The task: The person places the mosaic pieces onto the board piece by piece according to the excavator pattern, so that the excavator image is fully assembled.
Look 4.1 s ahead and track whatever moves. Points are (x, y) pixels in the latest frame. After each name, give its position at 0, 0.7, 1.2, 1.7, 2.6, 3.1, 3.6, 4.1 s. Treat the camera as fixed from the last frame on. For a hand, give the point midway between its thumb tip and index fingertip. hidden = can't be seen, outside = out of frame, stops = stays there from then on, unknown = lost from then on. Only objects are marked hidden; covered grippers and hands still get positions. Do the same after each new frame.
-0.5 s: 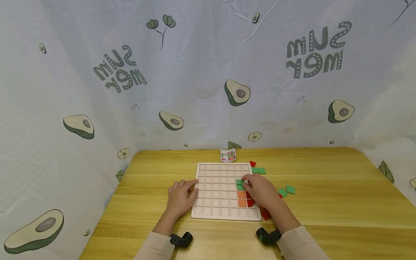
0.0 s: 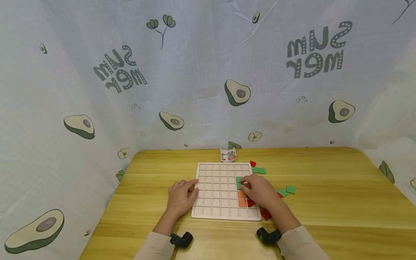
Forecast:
right hand: (248, 187) (252, 185) (266, 180) (277, 188) (266, 191) (270, 189) stops

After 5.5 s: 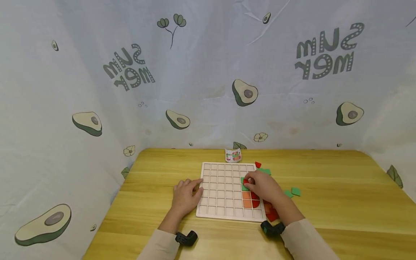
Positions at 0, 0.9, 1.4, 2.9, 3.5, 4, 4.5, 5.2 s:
red quarter-circle tile: (248, 181) (243, 173) stops
orange square tile: hidden hidden hidden (276, 203) (276, 203) (275, 205) (274, 197) (252, 192)
right hand: (253, 185) (252, 175) (252, 176) (287, 188) (293, 199) (286, 209) (284, 200) (259, 194)

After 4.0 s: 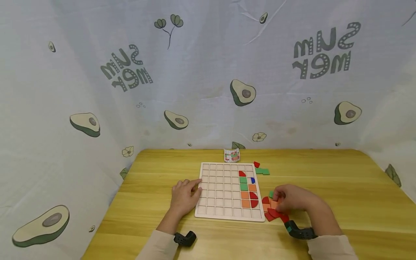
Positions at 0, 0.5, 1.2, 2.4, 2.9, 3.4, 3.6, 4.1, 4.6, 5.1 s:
orange square tile: (274, 204) (273, 197) (251, 192) (237, 203) stops
orange square tile: hidden hidden hidden hidden (272, 193) (271, 194) (270, 193) (268, 192) (259, 189) (239, 195)
right hand: (285, 208) (283, 200) (258, 194) (272, 190) (283, 195) (282, 199) (281, 198) (280, 196) (270, 193) (250, 197)

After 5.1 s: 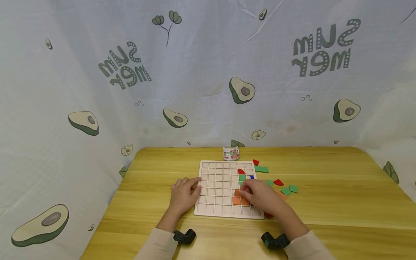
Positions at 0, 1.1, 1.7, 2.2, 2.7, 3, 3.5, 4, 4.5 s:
green square tile: (269, 183) (269, 183) (269, 183) (270, 183) (263, 182) (251, 183) (235, 188) stops
right hand: (249, 195) (246, 195) (261, 186) (279, 187) (271, 186) (260, 187) (243, 192) (243, 188) (249, 185)

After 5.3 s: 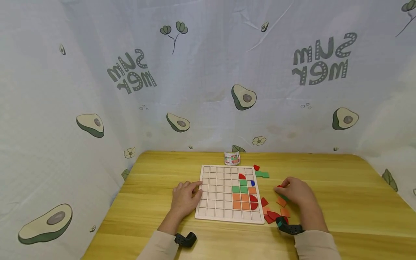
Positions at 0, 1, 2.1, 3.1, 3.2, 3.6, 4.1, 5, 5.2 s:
red quarter-circle tile: (280, 186) hidden (264, 190) (250, 183) (249, 184) (247, 187) (247, 186) (237, 183) (236, 182)
right hand: (289, 191) (282, 191) (275, 193) (258, 187) (257, 187) (255, 190) (255, 190) (246, 185) (245, 182)

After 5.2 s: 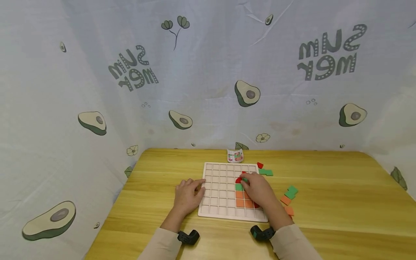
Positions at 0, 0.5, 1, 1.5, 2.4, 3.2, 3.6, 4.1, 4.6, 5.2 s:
orange square tile: (286, 200) (286, 200) (286, 200) (286, 200) (284, 198) (275, 185) (255, 183) (247, 182) (239, 174) (237, 174)
right hand: (248, 181) (247, 183) (261, 179) (290, 195) (294, 201) (285, 187) (264, 186) (255, 186) (247, 176) (246, 174)

